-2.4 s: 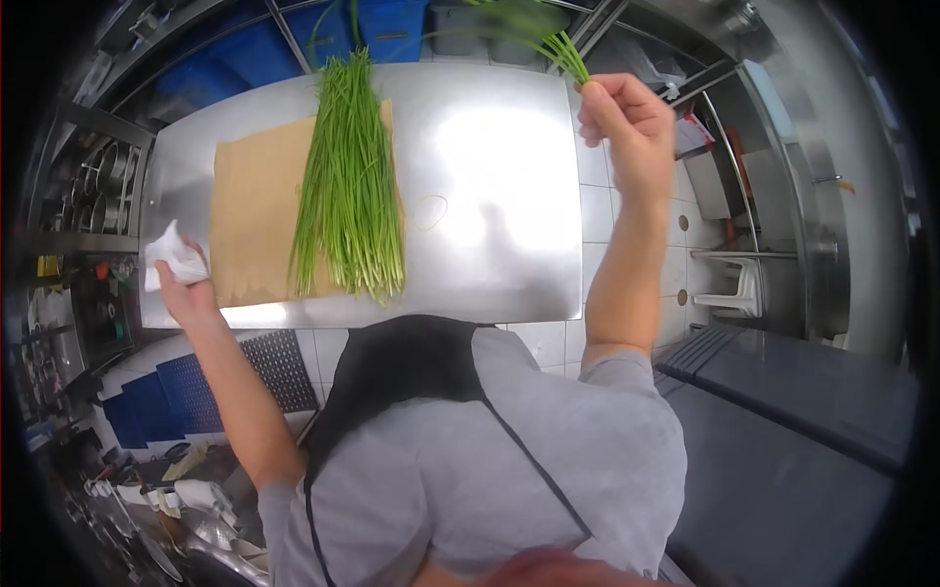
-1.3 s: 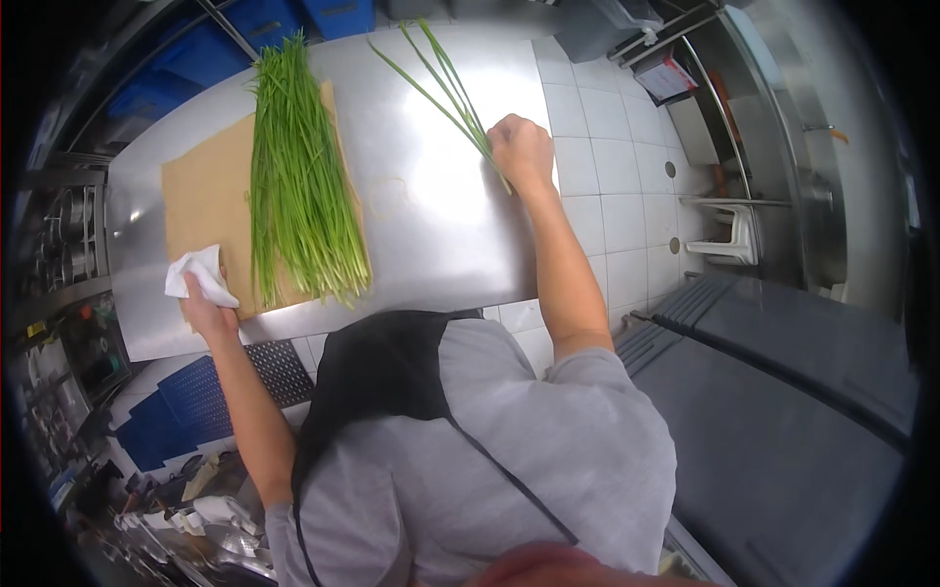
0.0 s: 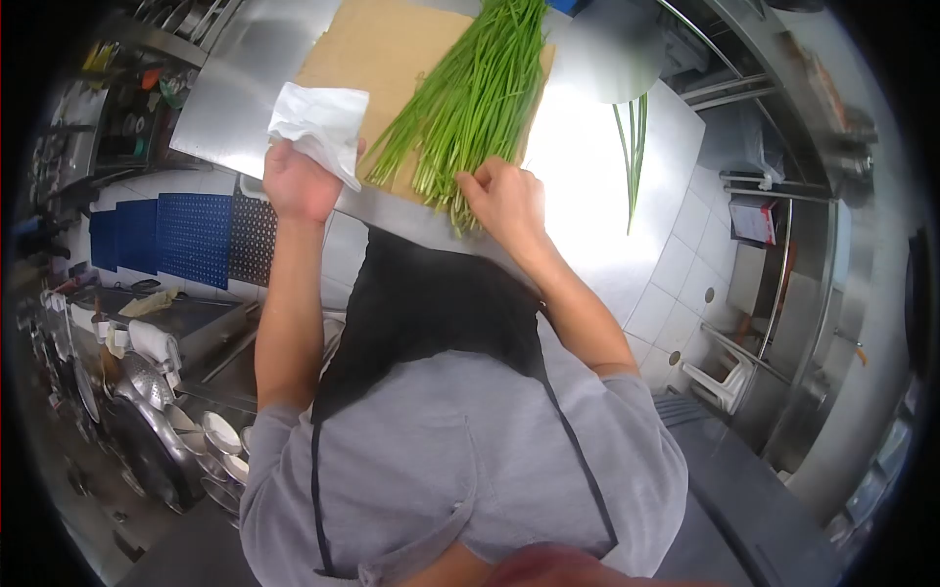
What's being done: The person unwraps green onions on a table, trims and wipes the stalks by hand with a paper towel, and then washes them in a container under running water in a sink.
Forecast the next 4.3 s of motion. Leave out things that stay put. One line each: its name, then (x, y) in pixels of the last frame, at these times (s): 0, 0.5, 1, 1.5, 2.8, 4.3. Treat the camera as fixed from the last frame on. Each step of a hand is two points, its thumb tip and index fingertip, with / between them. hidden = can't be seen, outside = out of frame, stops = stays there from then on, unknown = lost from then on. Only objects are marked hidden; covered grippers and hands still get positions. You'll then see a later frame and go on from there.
white paper towel: (320, 126) (332, 137) (375, 120) (384, 126) (302, 81) (285, 93)
green onion stalk: hidden (492, 120) (388, 43) (359, 81) outside (551, 26)
left hand: (281, 138)/(315, 98) (296, 145)/(323, 112) (333, 129)/(382, 96) (373, 117)/(395, 107) (254, 103)/(292, 56) (280, 94)/(281, 82)
right hand: (464, 180)/(483, 189) (486, 170)/(490, 157) (417, 126)/(413, 118) (403, 144)/(410, 144) (498, 32)/(502, 29) (570, 83)/(579, 87)

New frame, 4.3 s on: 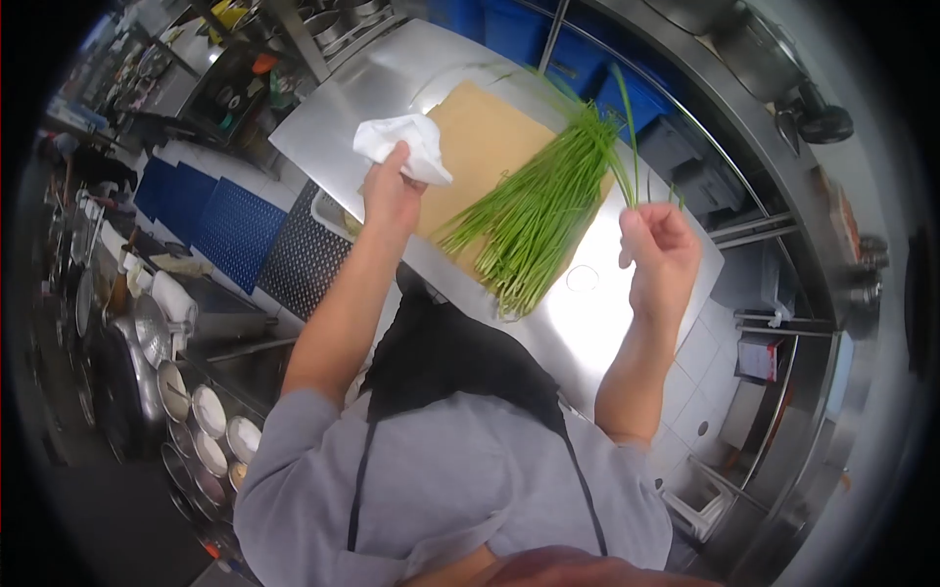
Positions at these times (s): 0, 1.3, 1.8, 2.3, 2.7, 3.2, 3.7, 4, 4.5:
white paper towel: (404, 145) (438, 197) (432, 200) (429, 199) (427, 197) (427, 200) (450, 207) (459, 205) (462, 190)
green onion stalk: (624, 169) (459, 161) (451, 167) (467, 173) (469, 166) (471, 152) (483, 159) (462, 164) (440, 173)
left hand: (402, 145)/(402, 134) (467, 205)/(459, 184) (466, 205)/(453, 186) (469, 205)/(454, 183) (463, 203)/(449, 186) (456, 210)/(466, 198) (417, 211)/(461, 188) (453, 220)/(473, 203) (452, 187)/(463, 179)
right hand: (627, 212)/(632, 216) (479, 234)/(479, 232) (483, 232)/(484, 234) (495, 223)/(497, 229) (491, 229)/(492, 233) (478, 207)/(478, 207) (487, 206)/(488, 205) (477, 221)/(477, 221) (478, 250)/(480, 251)

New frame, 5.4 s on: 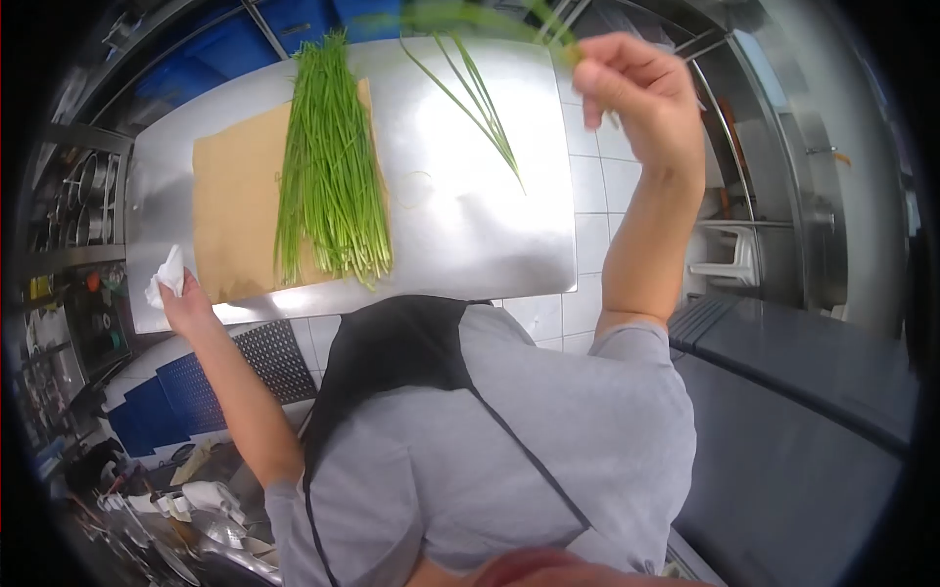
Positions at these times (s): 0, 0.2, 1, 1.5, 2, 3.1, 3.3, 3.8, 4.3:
white paper towel: (167, 276) (194, 254) (208, 251) (206, 252) (206, 252) (211, 269) (200, 253) (188, 274) (203, 270)
green onion stalk: (521, 26) (569, 32) (495, 111) (493, 111) (496, 114) (428, 97) stops
green onion stalk: hidden hidden hidden hidden hidden (340, 178) (308, 120) (240, 194) (249, 178)
left hand: (159, 283)/(162, 269) (188, 256)/(190, 246) (205, 253)/(204, 242) (200, 254)/(202, 240) (199, 254)/(203, 240) (203, 277)/(205, 255) (191, 264)/(192, 239) (179, 287)/(186, 258) (196, 286)/(199, 253)
right hand: (584, 69)/(572, 59) (582, 56)/(576, 48) (547, 143)/(548, 148) (519, 163)/(527, 162) (535, 172)/(537, 172) (367, 215)/(374, 211) (359, 155)/(363, 153) (291, 217)/(300, 211) (282, 200)/(289, 206)

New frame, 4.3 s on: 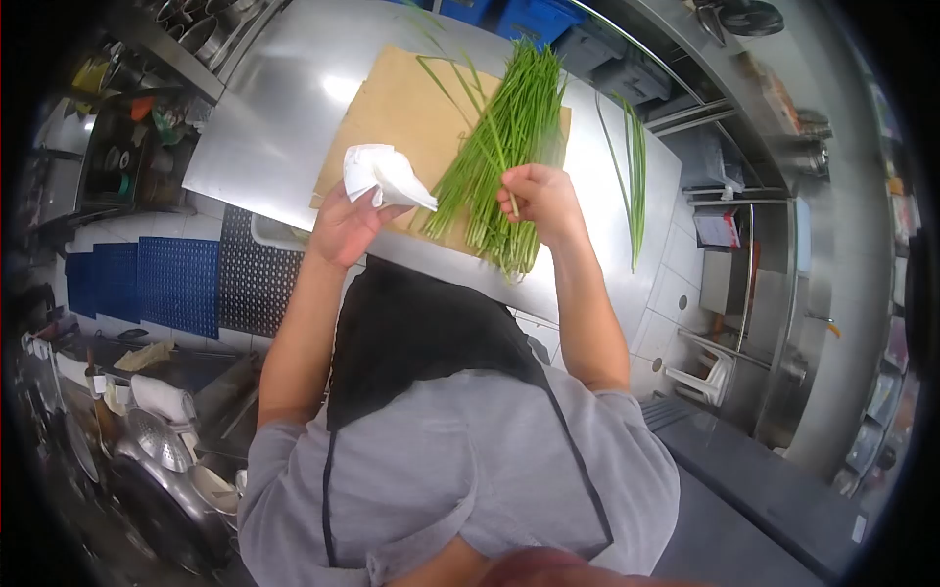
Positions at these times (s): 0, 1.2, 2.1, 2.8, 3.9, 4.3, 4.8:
white paper towel: (383, 175) (445, 181) (451, 185) (420, 150) (388, 150) (435, 168) (436, 173)
green onion stalk: (485, 129) (432, 151) (412, 153) (454, 172) (518, 94) (410, 134) (409, 134)
left hand: (368, 185)/(385, 155) (441, 200)/(458, 170) (461, 189)/(467, 181) (403, 130)/(420, 125) (357, 165)/(391, 116) (447, 173)/(451, 152) (441, 170)/(449, 156)
right hand: (509, 171)/(506, 179) (478, 189)/(476, 183) (474, 201)/(474, 198) (544, 228)/(550, 228) (527, 137)/(523, 137) (455, 180)/(457, 179) (461, 191)/(465, 191)

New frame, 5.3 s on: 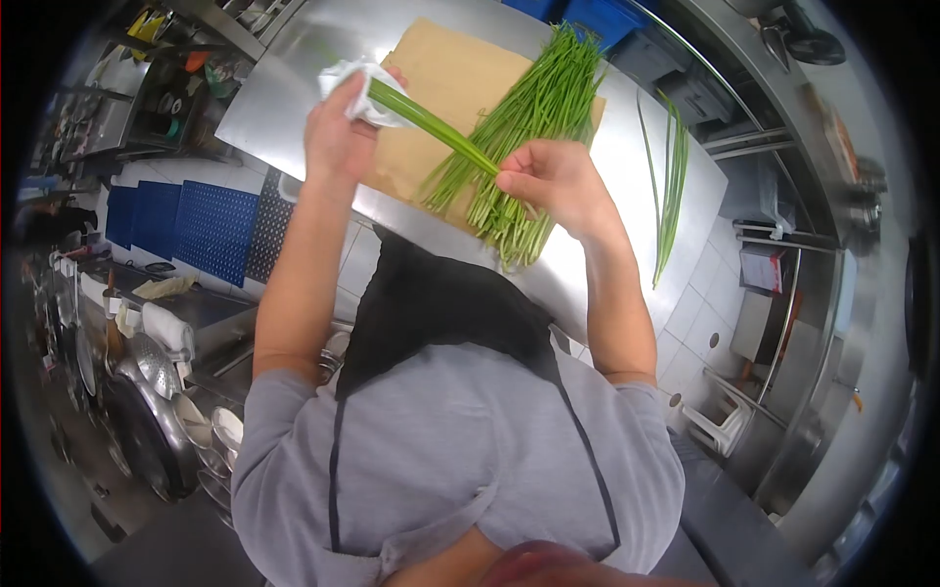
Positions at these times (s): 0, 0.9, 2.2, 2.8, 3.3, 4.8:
white paper towel: (360, 91) (316, 102) (428, 140) (421, 128) (267, 103) (372, 116)
green onion stalk: (430, 125) (507, 33) (418, 98) (432, 130) (545, 105) (455, 99)
left hand: (356, 75)/(374, 67) (300, 90)/(315, 78) (439, 136)/(455, 124) (421, 109)/(433, 108) (267, 79)/(273, 74) (472, 117)/(473, 124)
right hand: (501, 180)/(508, 181) (525, 93)/(535, 90) (456, 151)/(458, 153) (476, 171)/(476, 169) (640, 188)/(634, 182) (497, 139)/(498, 146)

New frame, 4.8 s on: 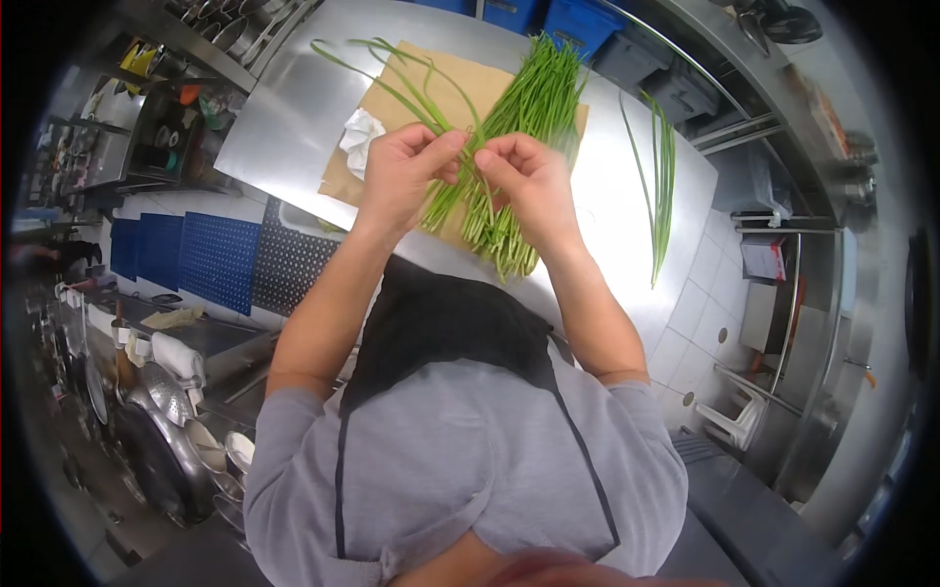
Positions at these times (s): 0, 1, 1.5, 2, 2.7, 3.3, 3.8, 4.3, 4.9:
green onion stalk: (438, 120) (464, 150) (440, 136) (430, 136) (495, 118) (480, 133) (520, 132) (510, 146) (473, 131)
left hand: (454, 137)/(457, 143) (351, 92)/(359, 90) (454, 152)/(457, 147) (440, 145)/(443, 137) (513, 135)/(512, 142) (498, 152)/(498, 169) (510, 161)/(507, 168) (499, 160)/(499, 166) (477, 145)/(485, 162)
right hand: (480, 155)/(482, 162) (498, 190)/(491, 172) (475, 170)/(477, 170) (511, 147)/(510, 175) (538, 157)/(534, 165) (521, 168)/(528, 168) (542, 170)/(529, 167) (525, 187)/(515, 175) (502, 187)/(490, 180)

